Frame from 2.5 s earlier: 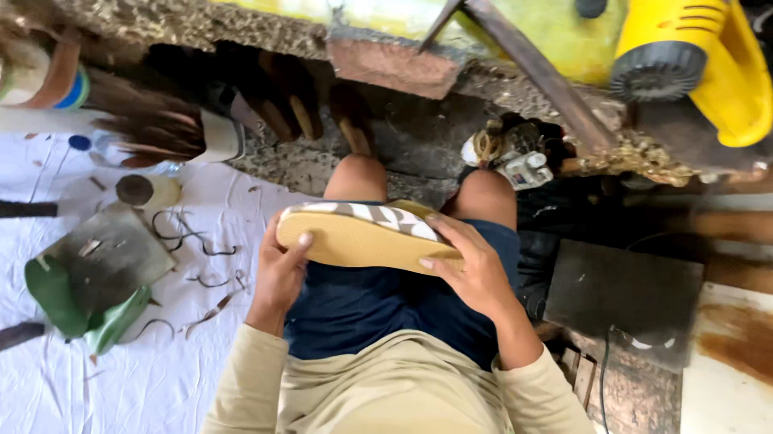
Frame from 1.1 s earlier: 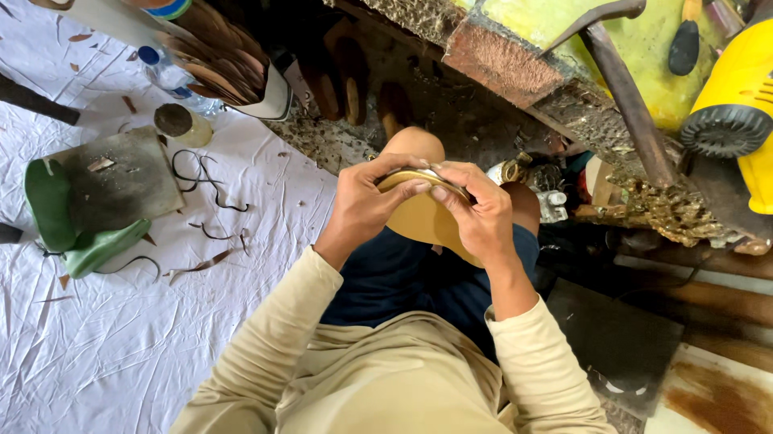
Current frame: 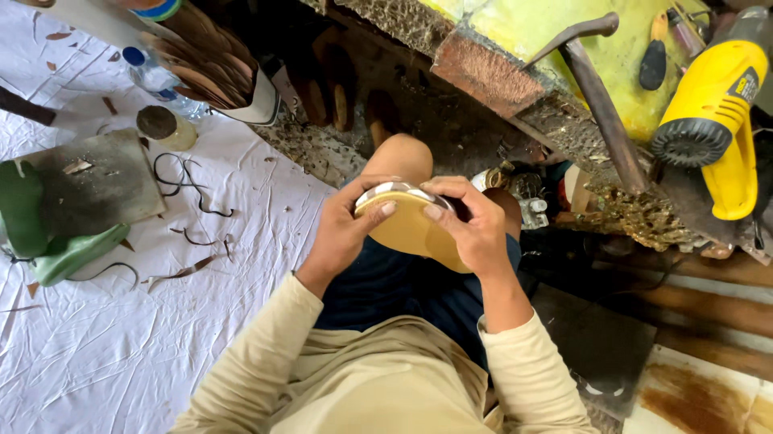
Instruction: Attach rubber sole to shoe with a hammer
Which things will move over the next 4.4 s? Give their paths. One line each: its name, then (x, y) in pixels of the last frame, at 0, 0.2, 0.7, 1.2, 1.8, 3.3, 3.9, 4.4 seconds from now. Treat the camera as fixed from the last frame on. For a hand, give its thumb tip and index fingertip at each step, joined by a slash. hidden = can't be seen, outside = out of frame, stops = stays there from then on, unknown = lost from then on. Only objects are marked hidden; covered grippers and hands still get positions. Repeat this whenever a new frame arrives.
brown-and-white patterned shoe with tan rubber sole on a wooden last: (408, 222) (425, 239) (462, 251) (460, 249) (467, 246) (413, 232) (416, 222) (416, 230)
left hand: (397, 201)/(394, 177) (445, 244)/(443, 201) (471, 250)/(477, 219) (476, 244)/(473, 216) (485, 235)/(484, 209) (423, 223)/(430, 197) (423, 229)/(444, 193) (427, 225)/(446, 202)
right hand: (425, 208)/(427, 190) (465, 232)/(457, 203) (490, 259)/(491, 228) (490, 244)/(489, 224) (493, 238)/(498, 213) (425, 235)/(440, 204) (437, 224)/(451, 205) (433, 226)/(456, 215)

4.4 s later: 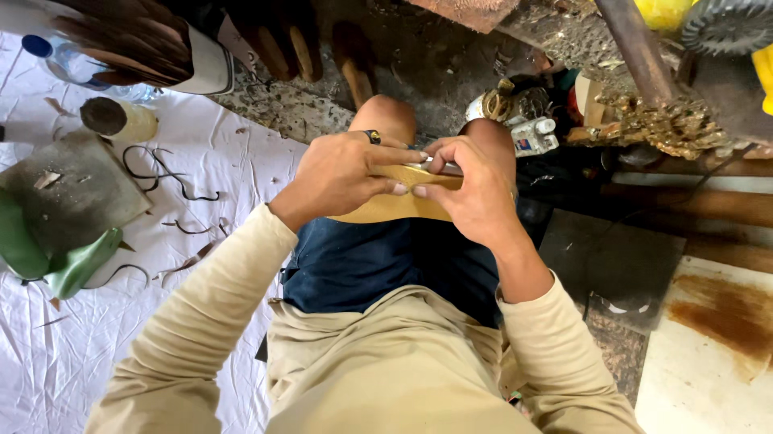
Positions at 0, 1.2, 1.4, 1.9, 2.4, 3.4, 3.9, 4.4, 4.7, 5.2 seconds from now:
brown-and-white patterned shoe with tan rubber sole on a wooden last: (393, 197) (401, 201) (414, 201) (414, 203) (387, 192) (430, 178) (454, 175) stops
dark cobbler's hammer: (630, 34) (630, 34) (630, 34) (630, 34) (630, 34) (584, 266) (516, 267) (493, 267) (487, 254) (499, 270)
left hand: (403, 189)/(421, 158) (403, 191)/(406, 171) (398, 187)/(398, 142) (389, 183)/(385, 165) (296, 171)/(301, 181) (435, 127)/(420, 132) (457, 139)/(443, 128) (455, 145)/(447, 128) (446, 145)/(441, 128) (437, 133)/(433, 119)
right hand: (412, 188)/(436, 171) (410, 186)/(420, 174) (445, 191)/(450, 167) (454, 192)/(452, 172) (474, 192)/(473, 174) (541, 260)/(523, 221) (493, 259)/(479, 244) (467, 266)/(457, 254) (455, 251)/(450, 250) (472, 249)/(465, 236)

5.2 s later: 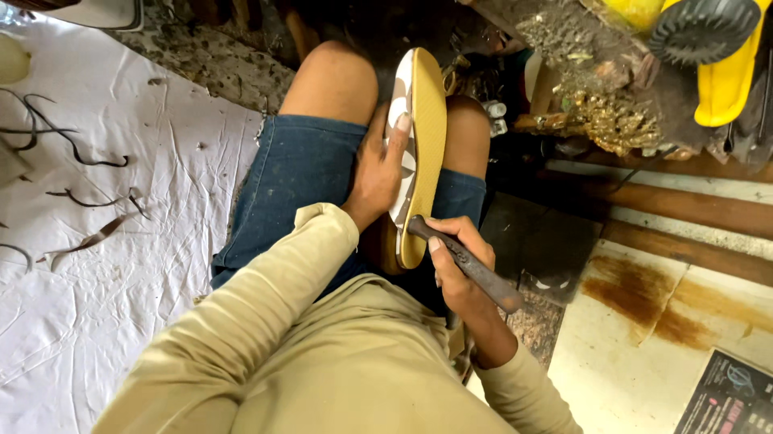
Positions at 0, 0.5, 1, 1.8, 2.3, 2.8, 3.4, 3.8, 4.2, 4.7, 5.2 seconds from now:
brown-and-white patterned shoe with tan rubber sole on a wooden last: (415, 159) (416, 152) (407, 154) (410, 167) (405, 172) (402, 160) (404, 162) (384, 163) (452, 140) (468, 174) (463, 193)
dark cobbler's hammer: (465, 263) (474, 195) (470, 129) (522, 156) (497, 84) (489, 61) outside (461, 169) (624, 240) (632, 224) (609, 216)
left hand: (406, 109)/(399, 92) (396, 92)/(389, 81) (385, 87)/(379, 75) (458, 29)/(475, 76) (441, 28)/(452, 91) (433, 32)/(449, 94) (432, 32)/(449, 89) (427, 105)/(389, 47) (485, 192)/(494, 37) (486, 206)/(516, 112) (483, 236)/(511, 144)
right hand: (436, 238)/(427, 223) (447, 183)/(438, 168) (438, 124)/(426, 114) (489, 150)/(470, 131) (456, 120)/(439, 110) (464, 99)/(452, 84) (462, 41)/(444, 57) (465, 142)/(435, 124) (575, 213)/(543, 167) (561, 218)/(520, 187) (567, 213)/(521, 180)

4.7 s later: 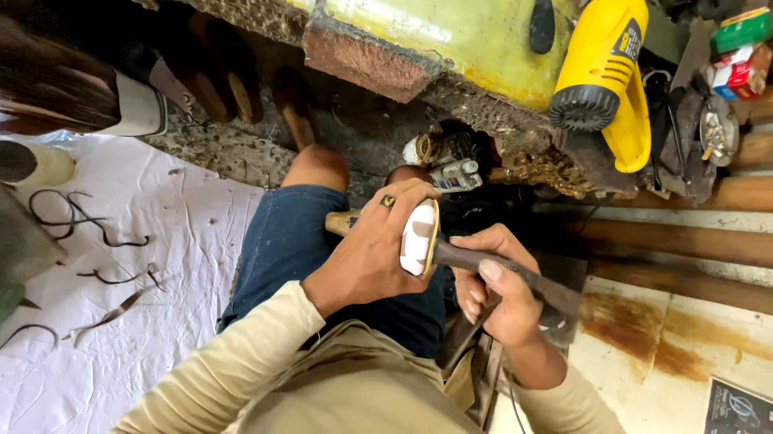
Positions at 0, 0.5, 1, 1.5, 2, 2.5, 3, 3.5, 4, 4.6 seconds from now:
brown-and-white patterned shoe with tan rubber sole on a wooden last: (414, 237) (413, 253) (410, 257) (372, 272) (385, 232) (391, 223) (388, 225) (388, 232) stops
dark cobbler's hammer: (501, 272) (495, 267) (501, 232) (472, 283) (459, 319) (478, 320) (476, 288) (475, 295) (456, 337) (460, 268)
left hand: (436, 262)/(441, 189) (436, 287)/(443, 213) (434, 286)/(441, 217) (310, 256)/(346, 298) (387, 217)/(373, 212) (407, 214)/(374, 213) (407, 226)/(371, 217) (401, 209)/(382, 217) (390, 210)/(369, 224) (388, 210)/(369, 224)
right hand: (485, 268)/(455, 245) (496, 263)/(458, 238) (489, 230)/(448, 229) (451, 291)/(422, 289) (439, 310)/(422, 298) (463, 307)/(446, 291) (461, 272)/(443, 260) (454, 280)/(440, 263) (421, 323)/(413, 295) (440, 254)/(426, 242)

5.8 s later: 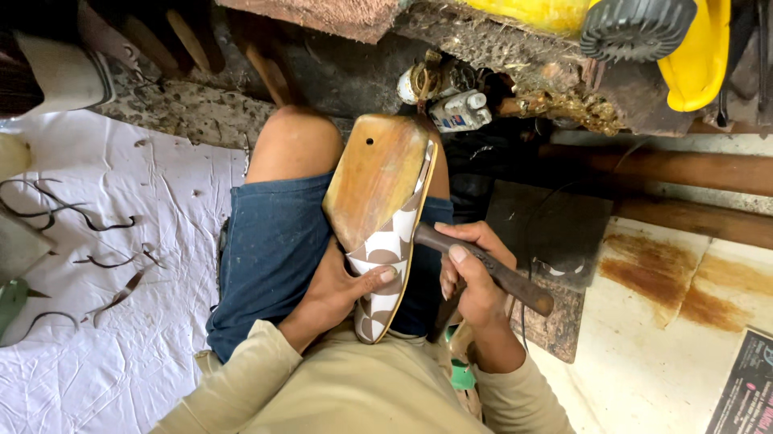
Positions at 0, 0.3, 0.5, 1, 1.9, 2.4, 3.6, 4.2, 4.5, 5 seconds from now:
brown-and-white patterned shoe with tan rubber sole on a wooden last: (383, 224) (386, 227) (384, 227) (387, 229) (357, 210) (342, 228) (353, 205) (351, 215) (377, 204) (369, 203)
dark cobbler's hammer: (481, 265) (488, 230) (490, 229) (513, 252) (488, 254) (515, 201) (487, 251) (540, 256) (494, 278) (485, 294)
left hand: (394, 270)/(371, 229) (394, 273)/(372, 231) (388, 270)/(371, 227) (395, 289)/(354, 208) (301, 249)/(271, 166) (179, 165)/(239, 142) (365, 246)/(362, 166) (372, 228)/(353, 169) (358, 169)/(377, 182) (355, 190)/(327, 146)
right hand: (457, 249)/(442, 229) (473, 217)/(450, 198) (476, 222)/(447, 206) (501, 236)/(479, 218) (517, 229)/(489, 236) (477, 182)/(481, 191) (492, 226)/(476, 233) (558, 240)/(532, 239) (473, 271)/(484, 234) (450, 281)/(447, 262)

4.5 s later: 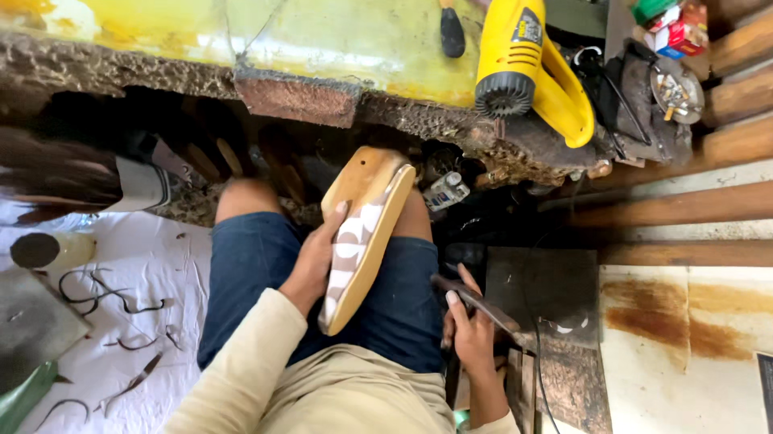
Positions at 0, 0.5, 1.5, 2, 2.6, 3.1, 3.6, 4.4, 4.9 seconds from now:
brown-and-white patterned shoe with tan rubber sole on a wooden last: (362, 236) (356, 238) (355, 243) (360, 233) (353, 233) (350, 237) (344, 238) (314, 211) (308, 226)
dark cobbler's hammer: (473, 301) (449, 290) (435, 250) (427, 220) (425, 229) (417, 223) (433, 189) (410, 234) (404, 253)
left hand: (344, 206)/(362, 221) (343, 224)/(324, 199) (368, 226)/(348, 190) (371, 220)/(353, 203) (366, 216)/(346, 199) (362, 221)/(340, 200) (357, 220)/(330, 194) (336, 264)/(325, 195) (328, 282)/(326, 234)
right hand: (452, 294)/(460, 264) (419, 283)/(416, 268) (418, 248)/(406, 233) (414, 224)/(396, 216) (408, 235)/(396, 218) (405, 215)/(389, 208) (426, 172)/(408, 172) (388, 229)/(378, 228) (396, 242)/(378, 241)

